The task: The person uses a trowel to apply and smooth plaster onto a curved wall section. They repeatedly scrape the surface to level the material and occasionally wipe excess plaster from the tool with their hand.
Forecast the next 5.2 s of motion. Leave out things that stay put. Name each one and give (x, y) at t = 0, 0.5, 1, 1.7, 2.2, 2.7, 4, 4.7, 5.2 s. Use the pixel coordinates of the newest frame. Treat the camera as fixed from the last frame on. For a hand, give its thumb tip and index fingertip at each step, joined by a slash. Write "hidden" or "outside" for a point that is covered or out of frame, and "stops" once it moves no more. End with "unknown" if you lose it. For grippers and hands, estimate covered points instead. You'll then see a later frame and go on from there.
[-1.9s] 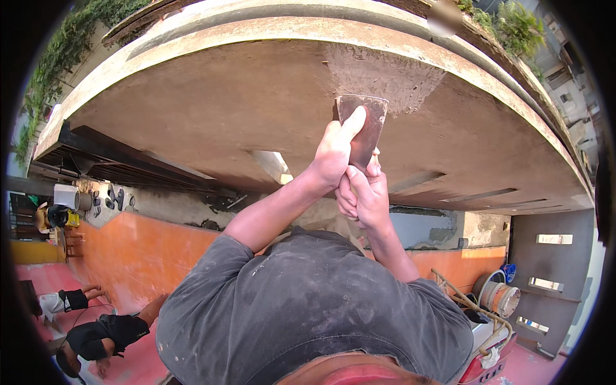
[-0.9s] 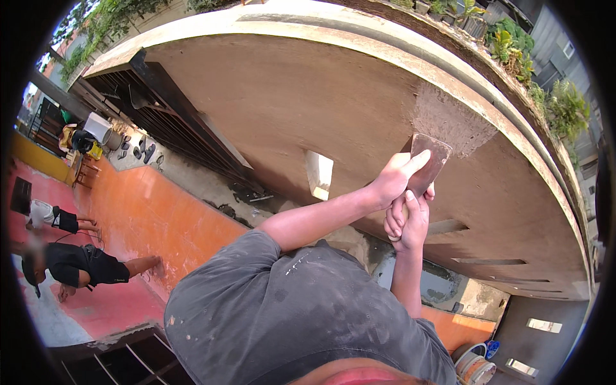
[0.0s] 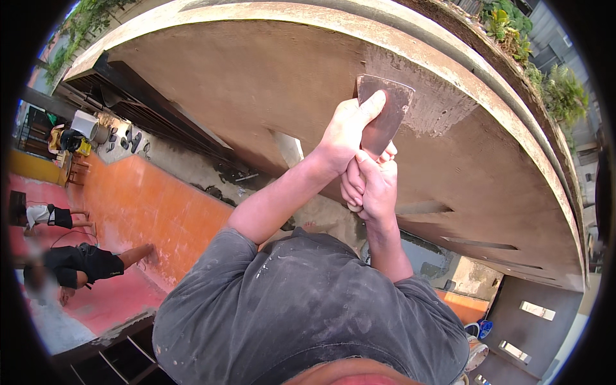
metal scraper trowel with wooden handle: (382, 117) (381, 133) (383, 126) (374, 123) (368, 155) (372, 184) (400, 170) (428, 128) (417, 152)
left hand: (377, 96)/(390, 125) (376, 107)/(389, 135) (378, 93)/(392, 127) (373, 106)/(381, 132) (367, 168)/(378, 161) (365, 196)/(378, 194) (383, 236)/(388, 222) (420, 199)/(419, 199) (403, 210)/(406, 200)
right hand: (360, 152)/(357, 170) (357, 165)/(353, 187) (356, 157)/(351, 176) (351, 160)/(349, 165) (366, 190)/(350, 195) (372, 215)/(363, 227) (388, 200)/(386, 202) (424, 145)/(421, 166) (408, 163)/(403, 173)

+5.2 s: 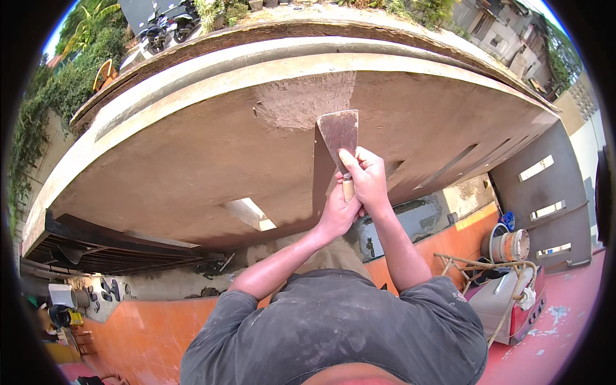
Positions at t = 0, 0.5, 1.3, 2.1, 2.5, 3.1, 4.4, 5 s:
metal scraper trowel with wooden handle: (341, 140) (310, 147) (312, 137) (311, 138) (311, 140) (325, 138) (310, 151) (300, 153)
left hand: (363, 190)/(360, 181) (348, 190)/(342, 176) (293, 126)/(322, 138) (290, 118)/(318, 130) (294, 122)/(319, 135) (343, 190)/(337, 173) (331, 206)/(331, 186) (294, 173)/(300, 153)
right hand: (340, 152)/(342, 162) (317, 170)/(331, 136) (318, 157)/(315, 174) (307, 162)/(305, 174) (307, 165)/(315, 179) (316, 125)/(314, 122) (329, 181)/(321, 183) (317, 186)/(302, 165)

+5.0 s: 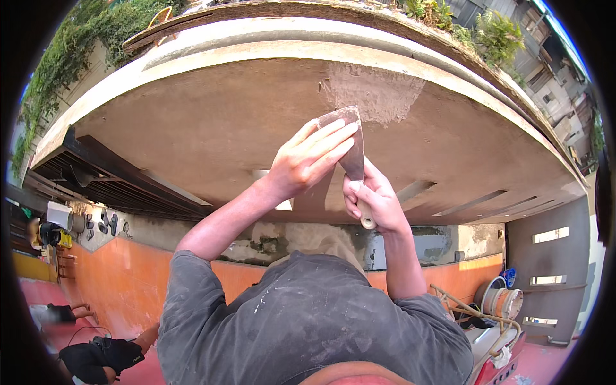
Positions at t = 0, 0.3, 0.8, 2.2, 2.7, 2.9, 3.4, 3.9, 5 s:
metal scraper trowel with wooden handle: (346, 141) (333, 145) (315, 131) (321, 120) (329, 165) (324, 178) (314, 118) (312, 105) (304, 88)
left hand: (335, 159)/(348, 142) (335, 146)/(342, 135) (314, 137)/(326, 118) (312, 124)/(327, 110) (319, 169)/(337, 160) (316, 185)/(329, 172) (306, 122)/(320, 110) (301, 109)/(319, 98) (296, 92)/(310, 78)
right hand: (354, 179)/(344, 155) (342, 182)/(325, 158) (325, 174)/(306, 147) (322, 165)/(308, 132) (334, 208)/(320, 179) (332, 219)/(317, 189) (310, 167)/(303, 137) (310, 156)/(299, 125) (301, 146)/(288, 113)

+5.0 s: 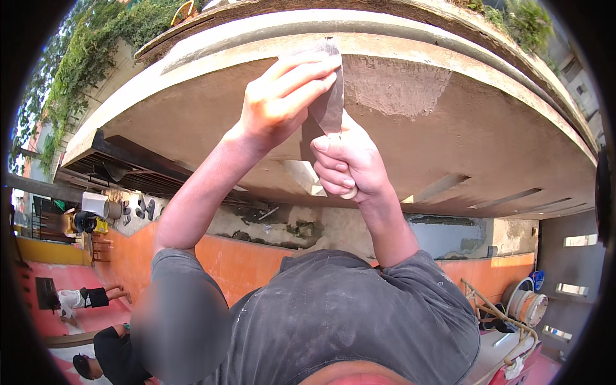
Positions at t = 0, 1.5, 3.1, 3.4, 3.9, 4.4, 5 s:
metal scraper trowel with wooden handle: (322, 87) (351, 142) (345, 140) (346, 135) (346, 128) (335, 114) (350, 140)
left hand: (314, 91)/(327, 76) (342, 146)/(355, 136) (335, 142)/(347, 132) (338, 137)/(349, 125) (340, 132)/(351, 124) (331, 119)/(340, 108) (328, 168)/(342, 155)
right hand: (321, 147)/(309, 111) (355, 184)/(342, 160) (348, 182)/(335, 163) (350, 176)/(337, 156) (346, 173)/(338, 151) (340, 162)/(329, 137) (353, 182)/(344, 156)

